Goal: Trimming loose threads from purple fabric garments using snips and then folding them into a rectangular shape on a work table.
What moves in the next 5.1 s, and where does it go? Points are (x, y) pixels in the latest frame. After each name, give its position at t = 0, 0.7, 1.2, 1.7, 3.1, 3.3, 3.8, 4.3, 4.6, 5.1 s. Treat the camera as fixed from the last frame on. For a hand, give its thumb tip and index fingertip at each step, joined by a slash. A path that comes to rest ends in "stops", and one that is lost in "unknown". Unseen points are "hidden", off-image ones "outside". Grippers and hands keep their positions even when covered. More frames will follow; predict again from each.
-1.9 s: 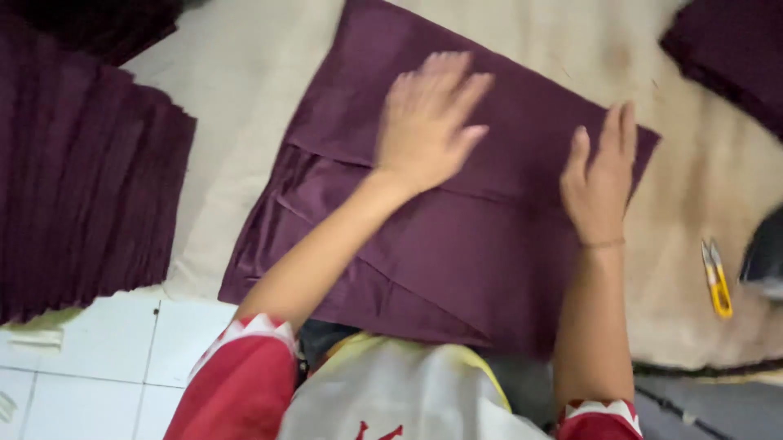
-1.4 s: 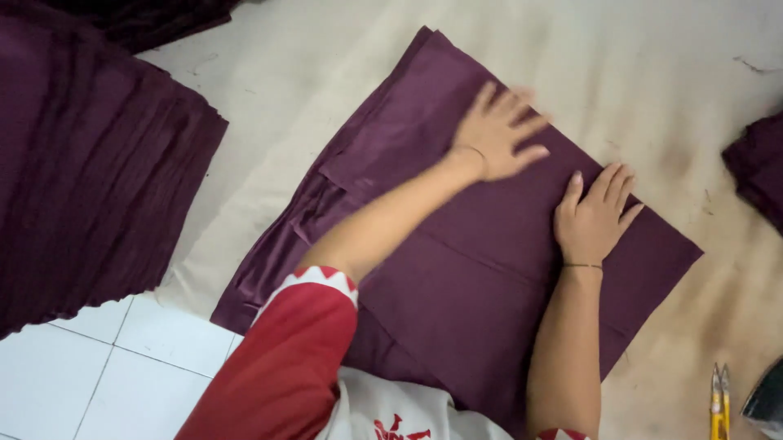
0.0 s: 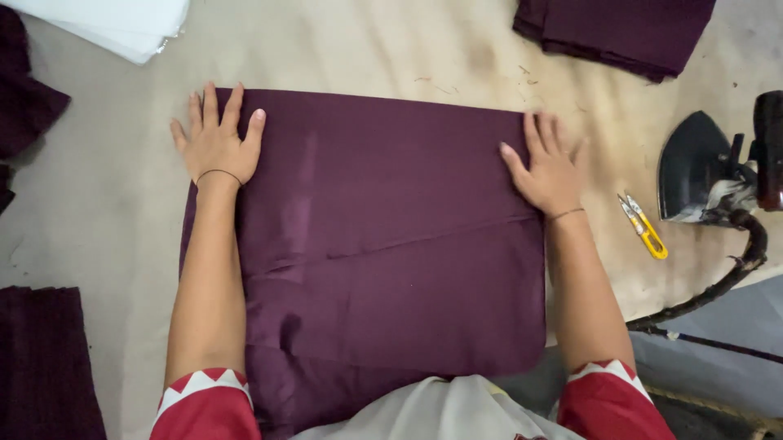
purple fabric garment: (367, 251) (367, 251) (367, 251) (370, 234) (370, 264) (370, 263) (358, 254) (364, 264) (366, 314) (364, 226)
left hand: (260, 113)/(239, 88) outside outside outside outside outside outside outside outside (142, 148)/(127, 153)
right hand: (504, 147)/(526, 113) (587, 182)/(577, 177) (582, 279)/(581, 261) (508, 387)/(510, 364) (485, 383)/(485, 379) (496, 378)/(494, 380) (564, 380)/(573, 369) (555, 398)/(530, 386) (587, 431)/(572, 425) (537, 200)/(533, 193)

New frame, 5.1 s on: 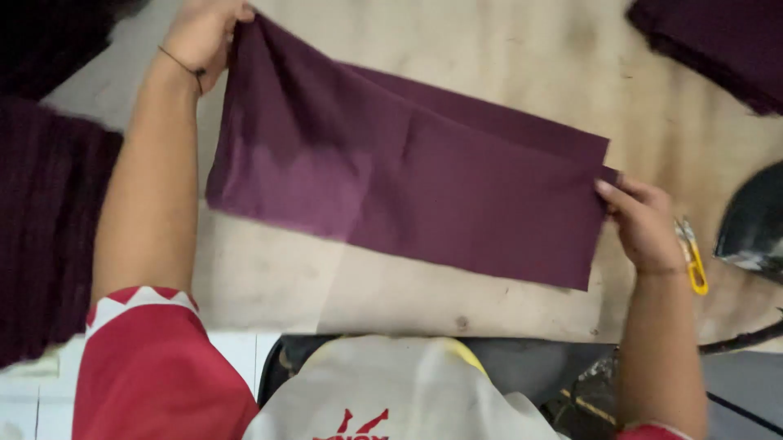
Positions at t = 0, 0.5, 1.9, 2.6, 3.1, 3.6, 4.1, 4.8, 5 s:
purple fabric garment: (410, 177) (417, 158) (410, 170) (416, 163) (414, 161) (416, 162) stops
left hand: (244, 23)/(231, 22) (276, 31)/(273, 34) (259, 87)/(272, 63) (277, 65)/(279, 65) (278, 59)/(279, 61) (284, 55)/(278, 65) (286, 57)/(273, 59) (215, 295)/(231, 214) (195, 328)/(213, 245)
right hand: (598, 189)/(595, 183) (595, 181)/(597, 185) (571, 255)/(588, 245) (573, 257)/(589, 245) (576, 160)/(600, 135) (590, 163)/(597, 174) (585, 162)/(609, 154) (485, 173)/(508, 141) (485, 172)/(508, 141)

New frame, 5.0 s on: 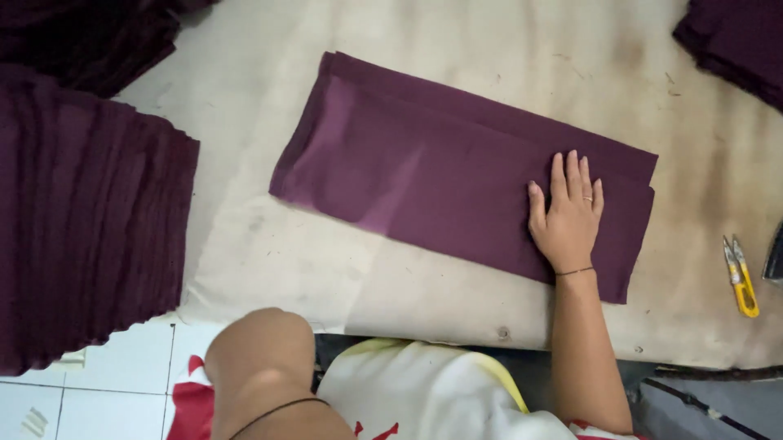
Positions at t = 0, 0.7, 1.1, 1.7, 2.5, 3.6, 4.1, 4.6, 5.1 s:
left hand: (327, 318)/(353, 240) (401, 364)/(426, 278) (392, 211)/(398, 174) (367, 203)/(376, 159) (370, 197)/(373, 156) (449, 163)/(460, 124) (371, 110)/(374, 76) (371, 112)/(373, 76) (442, 229)/(445, 183)
right hand: (531, 188)/(555, 158) (528, 188)/(552, 160) (528, 188)/(552, 159) (383, 196)/(397, 156) (555, 245)/(567, 208) (464, 164)/(476, 129) (471, 168)/(485, 131) (617, 193)/(644, 165) (443, 214)/(463, 176)

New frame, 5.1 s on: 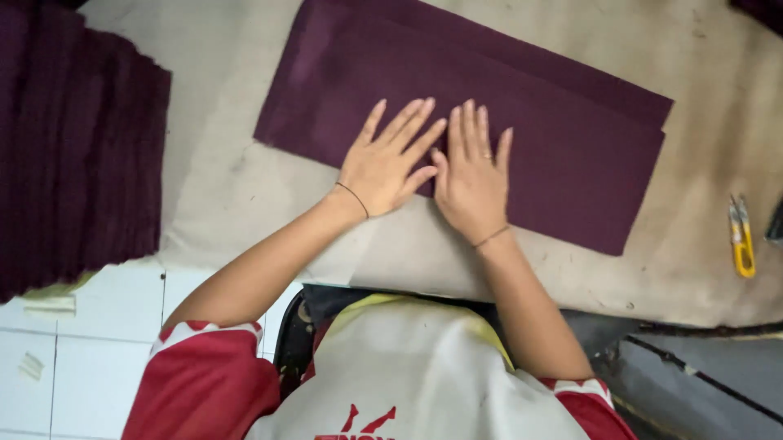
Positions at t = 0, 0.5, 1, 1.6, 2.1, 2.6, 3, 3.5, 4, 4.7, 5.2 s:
purple fabric garment: (465, 110) (465, 110) (465, 110) (458, 114) (461, 111) (460, 128) (459, 144) (464, 163) (476, 235) (477, 168) (477, 166)
left hand: (436, 170)/(442, 118) (338, 118)/(341, 75) (337, 122)/(344, 77) (320, 176)/(342, 143) (321, 52)/(337, 31) unknown
right hand: (438, 154)/(462, 111) (428, 155)/(446, 114) (577, 201)/(613, 162) (648, 107)/(646, 82) (621, 204)/(619, 205) (570, 263)/(568, 236) (568, 242)/(540, 234) (555, 260)/(521, 256) (588, 382)/(538, 357) (573, 110)/(563, 116) (577, 102)/(584, 88)

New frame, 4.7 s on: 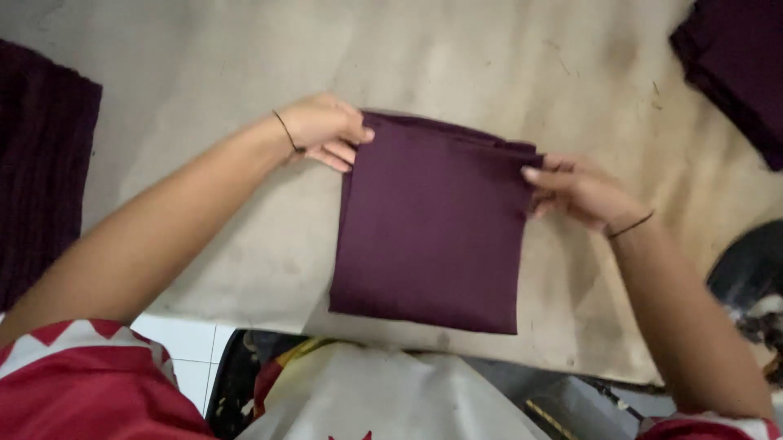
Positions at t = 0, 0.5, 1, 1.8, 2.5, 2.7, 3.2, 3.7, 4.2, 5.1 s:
left hand: (372, 139)/(378, 142) (365, 142)/(359, 105) (436, 203)/(446, 154) (417, 203)/(417, 150) (423, 234)/(418, 182) (434, 318)/(444, 267) (404, 304)/(414, 257) (402, 304)/(411, 256) (354, 176)/(325, 150) (338, 188)/(330, 177)
right hand: (531, 178)/(522, 181) (536, 169)/(543, 155) (438, 197)/(468, 152) (363, 281)/(391, 233) (479, 317)/(513, 275) (442, 294)/(475, 254) (455, 285)/(480, 245) (471, 202)/(484, 155) (533, 187)/(557, 180) (512, 209)/(539, 195)

